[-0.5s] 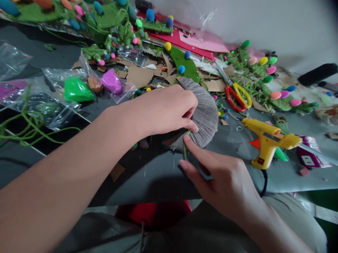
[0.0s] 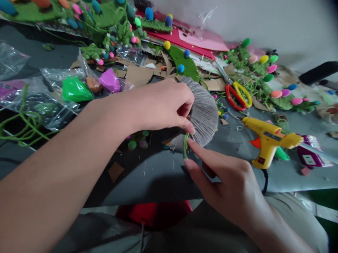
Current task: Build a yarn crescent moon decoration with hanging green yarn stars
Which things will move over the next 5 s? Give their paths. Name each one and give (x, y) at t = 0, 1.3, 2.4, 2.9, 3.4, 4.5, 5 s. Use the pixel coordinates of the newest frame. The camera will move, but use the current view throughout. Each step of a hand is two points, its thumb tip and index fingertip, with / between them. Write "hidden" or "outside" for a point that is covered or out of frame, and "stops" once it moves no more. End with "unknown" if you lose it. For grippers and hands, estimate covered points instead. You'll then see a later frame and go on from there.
gray yarn crescent moon: (205, 114) (203, 114) (204, 109) (204, 110) (204, 111) (201, 108) (203, 110)
short green yarn strand: (185, 149) (187, 162) (185, 161) (187, 161) (183, 157) (186, 158) (193, 155)
left hand: (192, 128)/(178, 120) (186, 146)/(193, 149) (182, 150)/(190, 145) (181, 151)/(187, 144) (172, 152)/(176, 134) (174, 149)/(177, 134) (182, 147)/(183, 136)
right hand: (190, 165)/(187, 143) (209, 119)/(208, 130) (206, 141)/(188, 130) (208, 140)/(191, 125) (204, 149)/(185, 136) (195, 153)/(181, 132) (203, 159)/(194, 133)

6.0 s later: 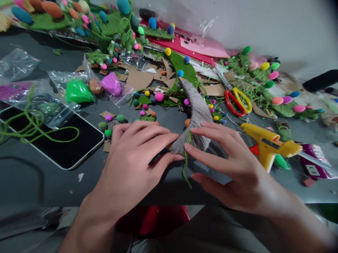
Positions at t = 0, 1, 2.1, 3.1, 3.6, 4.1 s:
gray yarn crescent moon: (200, 116) (199, 115) (200, 118) (201, 124) stops
left hand: (178, 148)/(178, 140) (177, 150)/(178, 141) (174, 150)/(176, 140) (170, 153)/(172, 144) (172, 152)/(173, 143) (173, 150)/(174, 141)
right hand: (198, 171)/(187, 150) (195, 166)/(189, 135) (196, 161)/(190, 131) (262, 161)/(267, 164) unknown

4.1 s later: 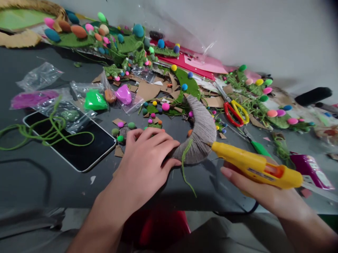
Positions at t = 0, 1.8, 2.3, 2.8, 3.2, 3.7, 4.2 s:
yellow hot glue gun: hidden (243, 166) (248, 167) (258, 160) (290, 159) (276, 161) (273, 160)

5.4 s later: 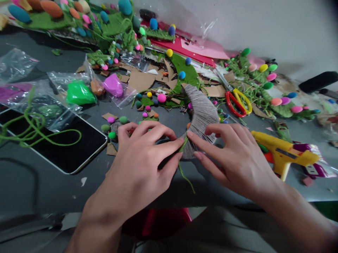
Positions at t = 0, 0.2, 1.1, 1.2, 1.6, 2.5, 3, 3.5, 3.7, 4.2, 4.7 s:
right hand: (199, 153)/(189, 135) (199, 152)/(191, 133) (253, 124)/(252, 137) (251, 127)/(256, 137) (258, 136)/(260, 140) (245, 140)/(250, 137) (227, 135)/(221, 130) (282, 126)/(277, 120) (270, 136)/(268, 132) (257, 141)/(270, 146) (225, 154)/(224, 130)

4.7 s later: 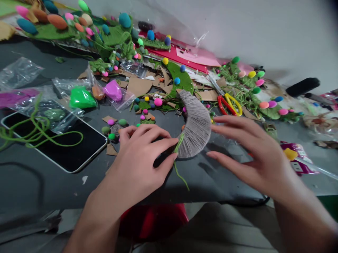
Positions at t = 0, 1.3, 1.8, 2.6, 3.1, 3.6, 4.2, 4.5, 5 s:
green yarn star with colored beads: hidden hidden hidden (130, 147) (130, 143) (130, 143) (188, 172) (189, 183) (189, 180)
left hand: (173, 150)/(179, 144) (166, 150)/(177, 138) (162, 147)/(177, 136) (109, 132)/(120, 127) (134, 153)/(135, 131) (134, 152)/(134, 130) (189, 194)/(181, 152) (185, 174)/(195, 170) (185, 175)/(188, 162)
right hand: (214, 152)/(213, 131) (189, 163)/(184, 132) (202, 151)/(195, 138) (174, 191)/(171, 195) (192, 197)/(184, 197) (191, 202)/(182, 200) (183, 206)/(189, 167) (187, 199)/(200, 161) (188, 204)/(194, 162)

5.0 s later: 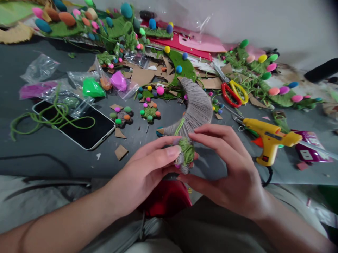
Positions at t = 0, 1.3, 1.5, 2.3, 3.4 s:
short green yarn strand: (180, 126) (174, 139) (174, 139) (172, 138) (175, 135)
green yarn star with colored beads: (185, 153) (195, 167) (186, 168) (162, 167) (162, 172)
left hand: (180, 147)/(186, 140) (169, 155)/(163, 152) (167, 151)/(162, 155) (171, 147)/(165, 141) (173, 160)/(168, 154)
right hand: (184, 175)/(190, 137) (196, 180)/(201, 158) (184, 182)/(194, 163) (152, 176)/(173, 161) (181, 149)/(173, 143)

